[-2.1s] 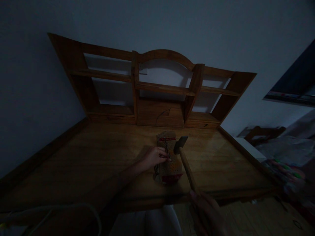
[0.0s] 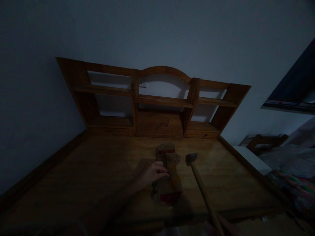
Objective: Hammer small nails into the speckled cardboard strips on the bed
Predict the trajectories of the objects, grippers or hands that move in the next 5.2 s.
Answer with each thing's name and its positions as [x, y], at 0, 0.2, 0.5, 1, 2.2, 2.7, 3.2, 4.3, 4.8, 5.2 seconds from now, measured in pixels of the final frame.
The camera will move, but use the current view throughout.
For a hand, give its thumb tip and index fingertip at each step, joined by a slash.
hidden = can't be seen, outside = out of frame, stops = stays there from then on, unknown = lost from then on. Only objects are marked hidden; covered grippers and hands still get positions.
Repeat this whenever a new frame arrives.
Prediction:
wooden-handled hammer: hidden hidden hidden [203, 189] [197, 181] [198, 177] [201, 166] [202, 169] [201, 169] [197, 167]
small metal nail: [169, 176] [169, 174] [170, 173] [169, 174] [170, 175] [170, 176] hidden [167, 155] [167, 156] [165, 154]
left hand: [169, 175]/[169, 174] [169, 172]/[169, 172] [168, 172]/[169, 171] [169, 174]/[167, 173] [170, 175]/[169, 174] [170, 176]/[170, 175] [162, 152]/[164, 147] [167, 156]/[170, 155] [168, 158]/[169, 157] [165, 155]/[168, 151]

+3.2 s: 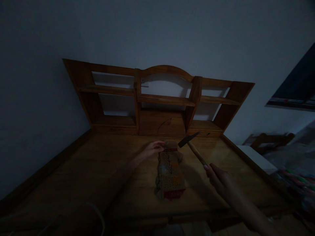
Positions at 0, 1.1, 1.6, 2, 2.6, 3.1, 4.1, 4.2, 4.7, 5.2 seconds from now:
wooden-handled hammer: [204, 163] [205, 166] [203, 166] [199, 164] [202, 167] [203, 168] [203, 170] [204, 170] [205, 166] [209, 166]
left hand: [165, 150]/[166, 145] [170, 154]/[172, 153] [170, 155]/[171, 154] [167, 153]/[170, 149] [169, 151]/[170, 150] [171, 152]/[171, 151] [169, 150]/[171, 148] [168, 150]/[171, 146] [163, 149]/[170, 146] [165, 152]/[173, 148]
right hand: [207, 168]/[206, 175] [210, 175]/[207, 169] [207, 172]/[203, 174] [202, 170]/[199, 169] [205, 171]/[201, 171] [206, 173]/[203, 176] [207, 176]/[204, 178] [208, 176]/[205, 181] [208, 169]/[205, 177] [210, 167]/[206, 175]

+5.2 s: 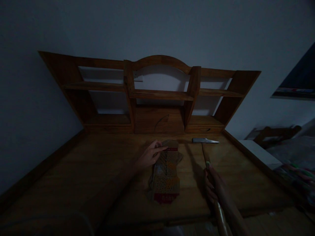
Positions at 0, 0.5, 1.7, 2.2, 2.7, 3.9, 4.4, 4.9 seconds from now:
wooden-handled hammer: [208, 167] [209, 166] [210, 167] [210, 167] [210, 167] [209, 167] [200, 161] [188, 155]
right hand: [210, 167]/[205, 175] [210, 167]/[206, 176] [211, 165]/[207, 174] [210, 165]/[206, 174] [210, 165]/[206, 174] [210, 165]/[206, 174] [200, 164]/[201, 173] [187, 157]/[191, 166]

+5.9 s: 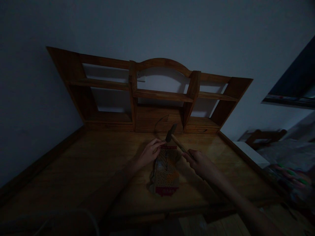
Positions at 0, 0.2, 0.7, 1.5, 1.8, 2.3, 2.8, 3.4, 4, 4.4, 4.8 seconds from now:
wooden-handled hammer: [186, 153] [186, 153] [185, 156] [192, 153] [193, 155] [195, 151] [188, 152] [186, 153] [186, 154] [191, 152] [192, 153]
left hand: [160, 148]/[168, 143] [158, 146]/[166, 142] [158, 146]/[165, 142] [163, 148]/[164, 145] [165, 149]/[169, 145] [166, 148]/[167, 148] [166, 147]/[167, 146] [166, 147]/[167, 147] [166, 147]/[167, 147] [164, 143]/[164, 142] [165, 146]/[165, 144]
right hand: [184, 153]/[187, 161] [184, 154]/[186, 162] [183, 156]/[186, 163] [191, 155]/[195, 163] [192, 156]/[195, 165] [195, 153]/[198, 162] [186, 153]/[190, 161] [184, 154]/[187, 161] [184, 155]/[187, 162] [189, 152]/[192, 161] [191, 153]/[194, 163]

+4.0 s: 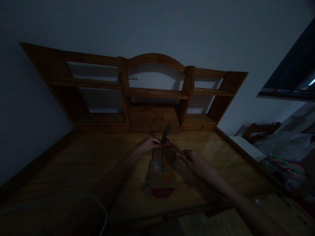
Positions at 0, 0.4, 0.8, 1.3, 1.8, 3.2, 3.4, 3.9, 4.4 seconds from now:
wooden-handled hammer: [182, 153] [186, 152] [188, 153] [185, 154] [183, 156] [182, 156] [181, 158] [187, 158] [184, 158]
right hand: [179, 155]/[183, 162] [184, 152]/[188, 161] [186, 153]/[190, 163] [182, 155]/[187, 164] [182, 158]/[186, 166] [181, 158]/[184, 165] [180, 159]/[184, 166] [185, 159]/[189, 168] [183, 159]/[186, 167]

